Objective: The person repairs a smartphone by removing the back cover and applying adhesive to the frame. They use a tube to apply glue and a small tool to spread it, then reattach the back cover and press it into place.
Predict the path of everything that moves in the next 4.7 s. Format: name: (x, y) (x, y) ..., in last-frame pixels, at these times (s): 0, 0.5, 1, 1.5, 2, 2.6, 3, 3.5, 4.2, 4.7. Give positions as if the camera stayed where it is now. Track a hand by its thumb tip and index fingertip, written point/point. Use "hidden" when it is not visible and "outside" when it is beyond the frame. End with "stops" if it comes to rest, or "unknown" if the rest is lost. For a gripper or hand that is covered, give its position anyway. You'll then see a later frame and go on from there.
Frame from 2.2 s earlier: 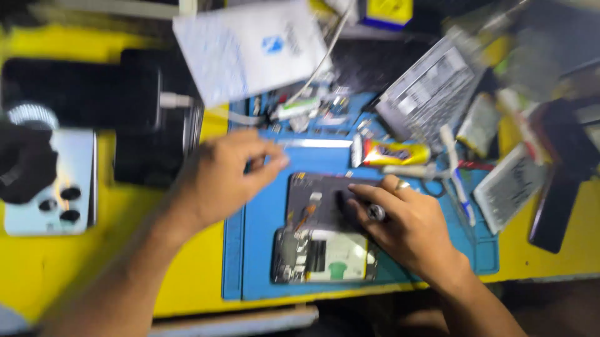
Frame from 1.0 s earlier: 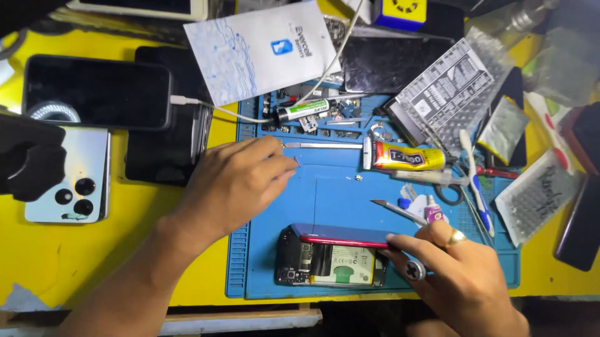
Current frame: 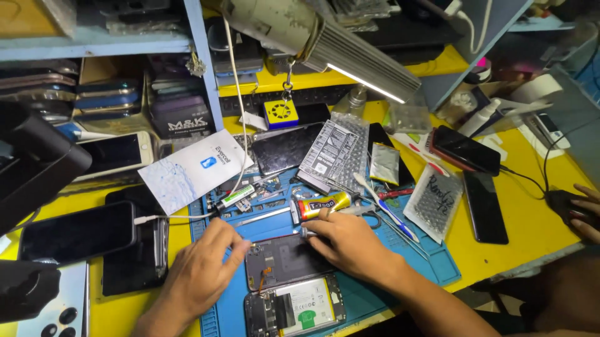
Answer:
opened smartphone body with battery: (294, 307) (294, 307) (290, 307) (291, 308) (290, 307) (290, 310) (290, 311) (288, 319) (284, 306) (280, 305)
metal precision screwdriver: (306, 232) (305, 283) (286, 274) (283, 276) (288, 275) (268, 279) (260, 281) hidden hidden hidden
left hand: (248, 249)/(236, 253) (267, 277)/(271, 270) (266, 284)/(265, 284) (269, 286)/(266, 285) (266, 284)/(264, 284) (263, 289)/(265, 290) (257, 290)/(270, 289) (261, 294)/(270, 291) (271, 293)/(256, 293) (269, 294)/(252, 292)
right hand: (309, 240)/(305, 228) (301, 288)/(307, 262) (296, 281)/(295, 251) (292, 284)/(289, 258) (303, 279)/(294, 258) (288, 288)/(274, 266) (289, 289)/(269, 275) (272, 298)/(257, 283) (284, 294)/(264, 277) (281, 296)/(257, 285)

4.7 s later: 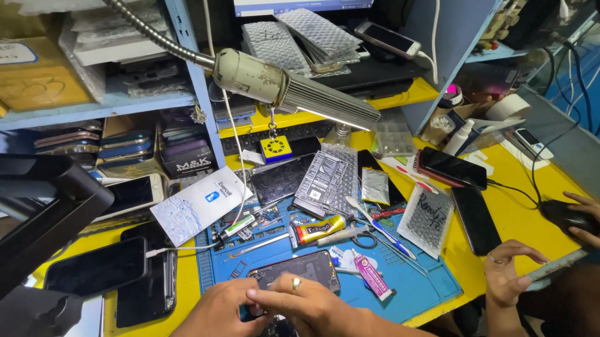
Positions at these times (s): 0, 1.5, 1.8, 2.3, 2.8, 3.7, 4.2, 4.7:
opened smartphone body with battery: (281, 328) (280, 327) (280, 327) (279, 328) (278, 330) (310, 304) stops
metal precision screwdriver: hidden hidden hidden hidden hidden (283, 248) (290, 256) (287, 263)
left hand: (270, 316)/(253, 315) (269, 317)/(246, 315) (273, 317)/(253, 315) (273, 317)/(251, 316) (275, 316)/(254, 318) (261, 288)/(265, 283) (232, 265)/(241, 262) (231, 260)/(242, 259)
right hand: (277, 310)/(253, 299) (273, 306)/(248, 299) (273, 306)/(248, 298) (271, 309)/(247, 295) (271, 311)/(247, 299) (288, 258)/(277, 222) (281, 263)/(278, 233) (276, 274)/(274, 244)

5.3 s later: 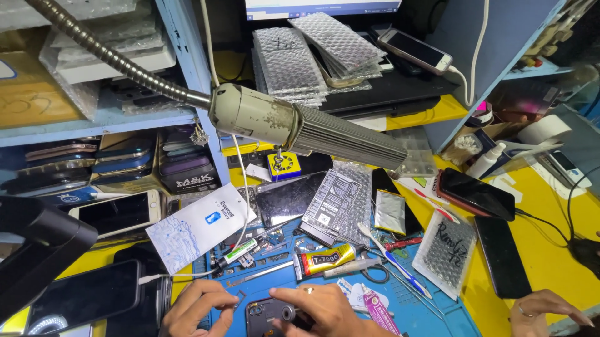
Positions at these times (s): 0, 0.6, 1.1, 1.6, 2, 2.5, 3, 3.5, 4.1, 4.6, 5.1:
metal precision screwdriver: (289, 314) (298, 298) (330, 277) (292, 311) (291, 309) (291, 309) (290, 310) (290, 312) (296, 312) (305, 303) (360, 269)
left hand: (231, 300)/(238, 302) (234, 299)/(241, 299) (238, 302)/(244, 301) (241, 306)/(246, 304) (240, 305)/(247, 304) (240, 303)/(247, 302) (242, 305)/(248, 303) (242, 305)/(247, 305) (247, 310)/(252, 306) (249, 310)/(253, 308) (252, 312)/(254, 309)
right hand: (274, 322)/(273, 291) (288, 301)/(286, 271) (321, 273)/(310, 259) (298, 312)/(276, 297) (298, 310)/(277, 296) (299, 310)/(277, 296) (297, 311)/(276, 297) (300, 311)/(276, 296) (285, 324)/(279, 295) (292, 300)/(287, 287) (339, 266)/(337, 240)

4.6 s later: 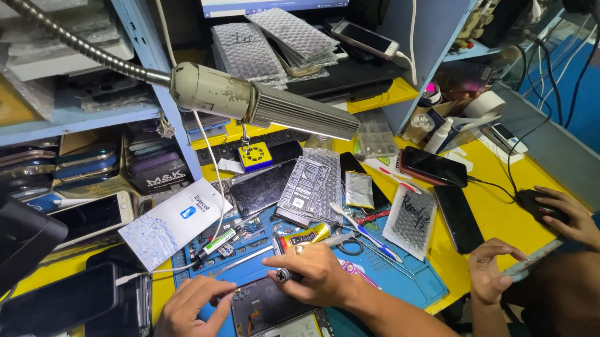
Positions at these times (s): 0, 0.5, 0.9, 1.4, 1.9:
metal precision screwdriver: (283, 275) (330, 236) (412, 108) (302, 311) (284, 299)
right hand: (270, 274)/(265, 262) (311, 236)/(307, 213) (382, 106)/(391, 56) (283, 264)/(260, 253) (272, 268)/(249, 264)

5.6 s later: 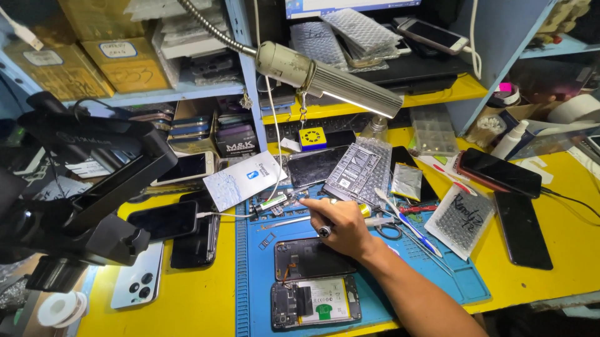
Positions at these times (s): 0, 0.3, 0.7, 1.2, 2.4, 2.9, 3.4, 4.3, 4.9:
red-edged phone back cover: (313, 258) (313, 258) (313, 258) (313, 258) (313, 258) (313, 258) (311, 242) (287, 231) (287, 240)
opened smartphone body with battery: (316, 301) (316, 301) (316, 301) (316, 301) (315, 294) (310, 281) (320, 264) (328, 249) (330, 265)
metal precision screwdriver: (324, 231) (324, 231) (312, 209) (331, 202) (341, 205) stops
right hand: (311, 212)/(301, 206) (321, 213)/(303, 201) (315, 217)/(307, 204) (327, 206)/(324, 195) (321, 311)/(316, 283) (311, 279)/(305, 273) (325, 257)/(318, 242) (329, 274)/(324, 230) (346, 268)/(345, 240)

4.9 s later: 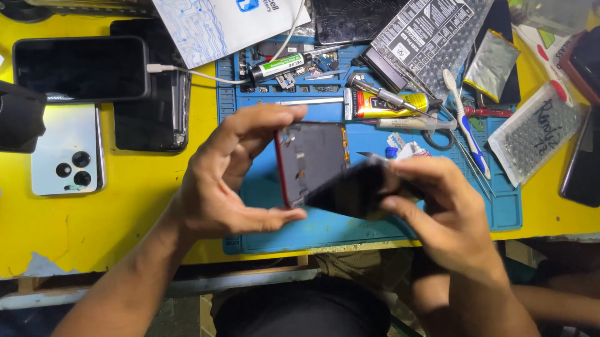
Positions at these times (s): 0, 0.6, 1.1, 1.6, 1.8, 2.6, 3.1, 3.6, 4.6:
red-edged phone back cover: (314, 159) (291, 171) (297, 174) stops
opened smartphone body with battery: (361, 190) (320, 227) stops
metal precision screwdriver: (387, 96) (387, 96) (387, 96) (387, 96) (387, 96) (387, 96) (387, 96) (394, 98) (350, 237)
left hand: (298, 221)/(283, 119) (254, 225)/(254, 173) (265, 170)/(265, 155) (291, 129)/(289, 138) (307, 133)/(306, 138) (331, 119)/(330, 118) (287, 168)/(287, 163) (288, 177)/(287, 170) (295, 221)/(293, 218)
right hand: (390, 205)/(401, 167) (328, 242)/(321, 242) (330, 249)/(318, 245) (358, 236)/(355, 229) (395, 200)/(395, 195) (423, 174)/(424, 160) (477, 159)/(479, 149) (431, 116)/(433, 111) (334, 237)/(363, 223)

